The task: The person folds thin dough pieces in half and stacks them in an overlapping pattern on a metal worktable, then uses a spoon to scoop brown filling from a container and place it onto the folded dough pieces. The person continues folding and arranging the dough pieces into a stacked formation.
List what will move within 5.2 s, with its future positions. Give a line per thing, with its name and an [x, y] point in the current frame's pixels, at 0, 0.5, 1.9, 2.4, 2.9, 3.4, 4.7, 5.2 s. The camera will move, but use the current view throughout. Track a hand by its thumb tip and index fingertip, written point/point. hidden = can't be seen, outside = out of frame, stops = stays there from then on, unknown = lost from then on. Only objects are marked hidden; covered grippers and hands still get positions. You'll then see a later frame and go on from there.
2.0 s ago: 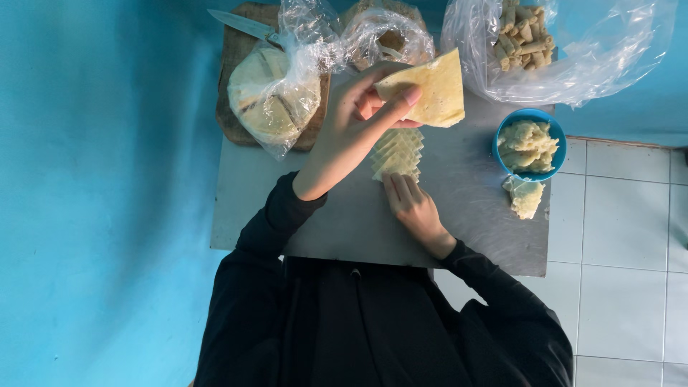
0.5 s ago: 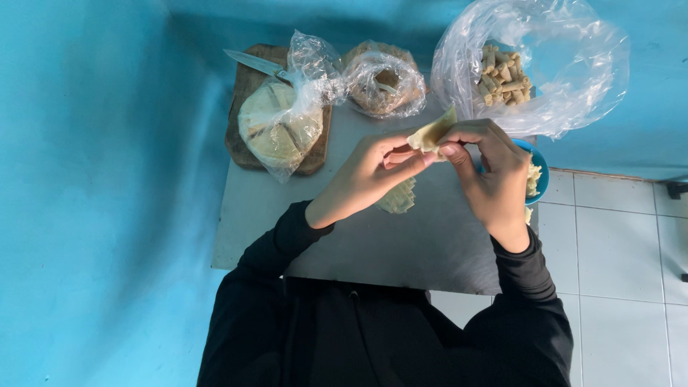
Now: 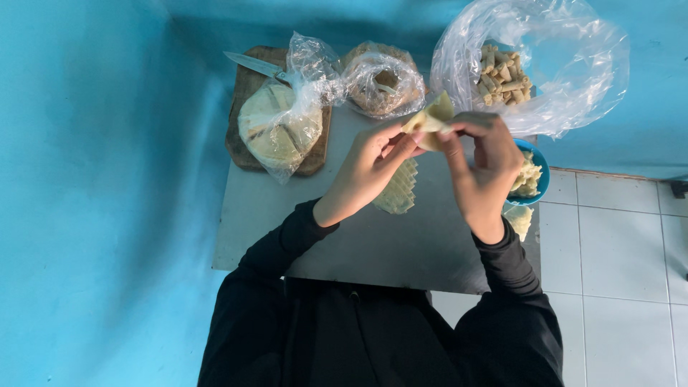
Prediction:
thin pale yellow dough wrapper: [426, 121] [430, 129] [411, 128] [407, 151] [394, 166] [388, 169] [378, 160] [378, 160]
thin pale yellow dough wrapper: [439, 120] [473, 107] [395, 188] [388, 202] [372, 201] stops
left hand: [417, 138]/[432, 116] [416, 137]/[422, 139] [401, 132]/[406, 137] [397, 156]/[400, 161] [387, 175]/[389, 182] [376, 176]/[387, 177] [368, 162]/[380, 157] [373, 165]/[378, 155]
right hand: [443, 133]/[454, 124] [491, 100]/[484, 99] [398, 197]/[390, 181] [393, 209]/[387, 195] [392, 180]/[395, 173] [389, 181]/[389, 176] [395, 159]/[397, 157] [403, 155]/[398, 153]

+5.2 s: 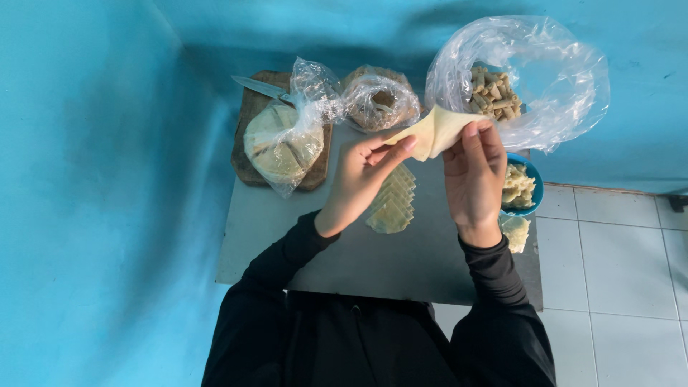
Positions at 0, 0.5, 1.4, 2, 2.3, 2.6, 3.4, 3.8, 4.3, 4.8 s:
thin pale yellow dough wrapper: [419, 137] [362, 153] [367, 146] hidden hidden hidden [436, 170] [436, 163] [442, 154] [486, 99]
thin pale yellow dough wrapper: [451, 127] [420, 170] [387, 227] [391, 228] [395, 219] [395, 219] hidden hidden hidden hidden
left hand: [408, 148]/[416, 127] [359, 138]/[373, 139] [367, 145]/[383, 144] [388, 123]/[410, 121] [422, 130]/[443, 132] [440, 161]/[452, 142] [388, 212]/[372, 219] [379, 212]/[371, 209] [382, 205]/[376, 203] [386, 215]/[376, 209]
right hand: [475, 130]/[464, 124] [436, 154]/[422, 159] [392, 248]/[382, 230] [383, 253]/[380, 232] [468, 191]/[424, 171] [484, 156]/[473, 143] [407, 211]/[420, 205] [422, 215]/[432, 214] [426, 212]/[434, 213] [427, 227]/[434, 217]

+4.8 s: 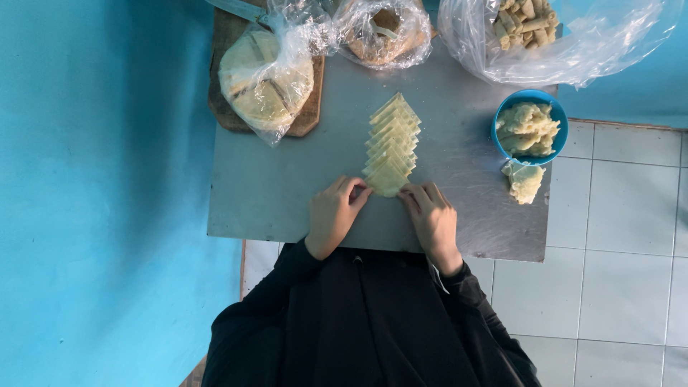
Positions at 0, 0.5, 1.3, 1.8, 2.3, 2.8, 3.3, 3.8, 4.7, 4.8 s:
thin pale yellow dough wrapper: [386, 180] [383, 180] [471, 206] stops
left hand: [370, 190]/[363, 185] [365, 190]/[358, 187] [391, 242]/[396, 218] [395, 240]/[403, 217] [398, 235]/[406, 214] [424, 238]/[440, 212] [445, 231]/[455, 201] [469, 238]/[464, 201] [478, 250]/[473, 219] [478, 249]/[472, 222]
right hand: [402, 195]/[406, 189] [398, 199]/[403, 192] [557, 187]/[618, 135] [566, 174]/[588, 147] [569, 166]/[605, 154] [472, 234]/[479, 185] [489, 219]/[485, 179] [496, 221]/[491, 178] [513, 187]/[523, 133] [503, 195]/[506, 146]

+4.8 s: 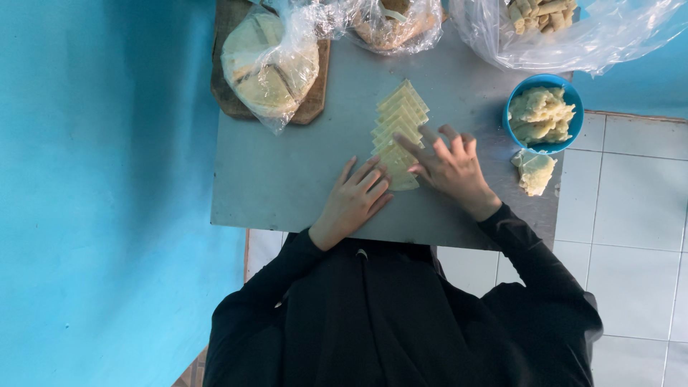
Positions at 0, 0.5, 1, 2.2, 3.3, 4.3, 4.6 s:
left hand: [390, 197]/[387, 181] [391, 198]/[388, 180] [390, 201]/[390, 181] [394, 193]/[397, 173] [400, 180]/[402, 153] [402, 177]/[403, 160] [401, 179]/[403, 162]
right hand: [406, 165]/[398, 136] [410, 162]/[406, 131] [406, 165]/[407, 132] [526, 147]/[534, 126] [470, 155]/[473, 122] [431, 151]/[433, 115] [425, 162]/[421, 127]

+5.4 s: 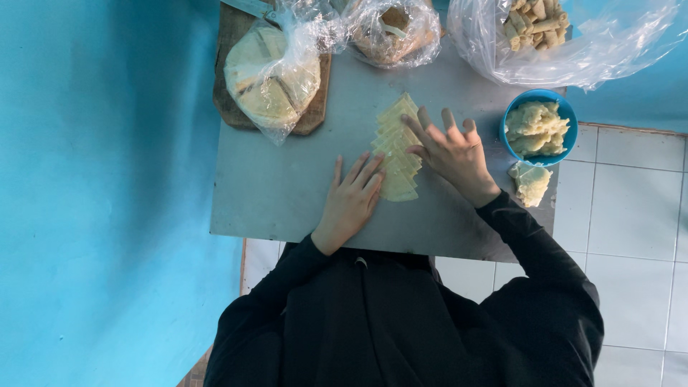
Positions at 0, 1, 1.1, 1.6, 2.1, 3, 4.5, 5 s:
left hand: [378, 189]/[383, 173] [379, 188]/[384, 173] [379, 188]/[383, 173] [373, 187]/[376, 171] [369, 186]/[374, 171] [366, 193]/[373, 165] [369, 164]/[386, 138] [377, 159]/[389, 135]
right hand: [409, 147]/[406, 114] [413, 138]/[402, 110] [411, 135]/[405, 104] [480, 162]/[511, 137] [495, 161]/[498, 144] [489, 165]/[506, 145] [436, 126]/[401, 105] [438, 124]/[408, 97]

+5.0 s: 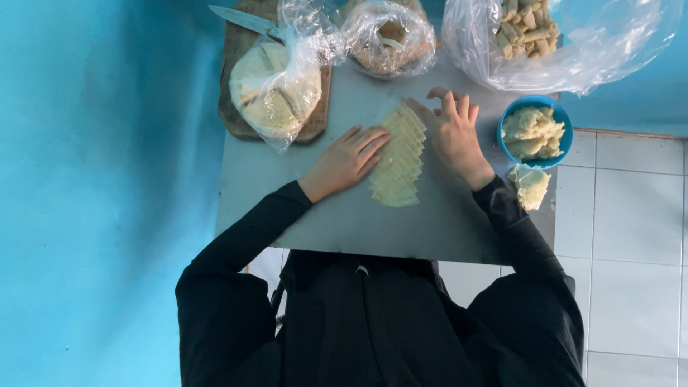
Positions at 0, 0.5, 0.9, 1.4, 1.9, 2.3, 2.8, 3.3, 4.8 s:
right hand: [439, 124]/[408, 97] [411, 127]/[402, 103] [426, 123]/[422, 100] [417, 120]/[409, 98] [456, 147]/[496, 112] [479, 167]/[529, 144] [467, 183]/[500, 159] [478, 151]/[518, 130] [472, 158]/[482, 142]

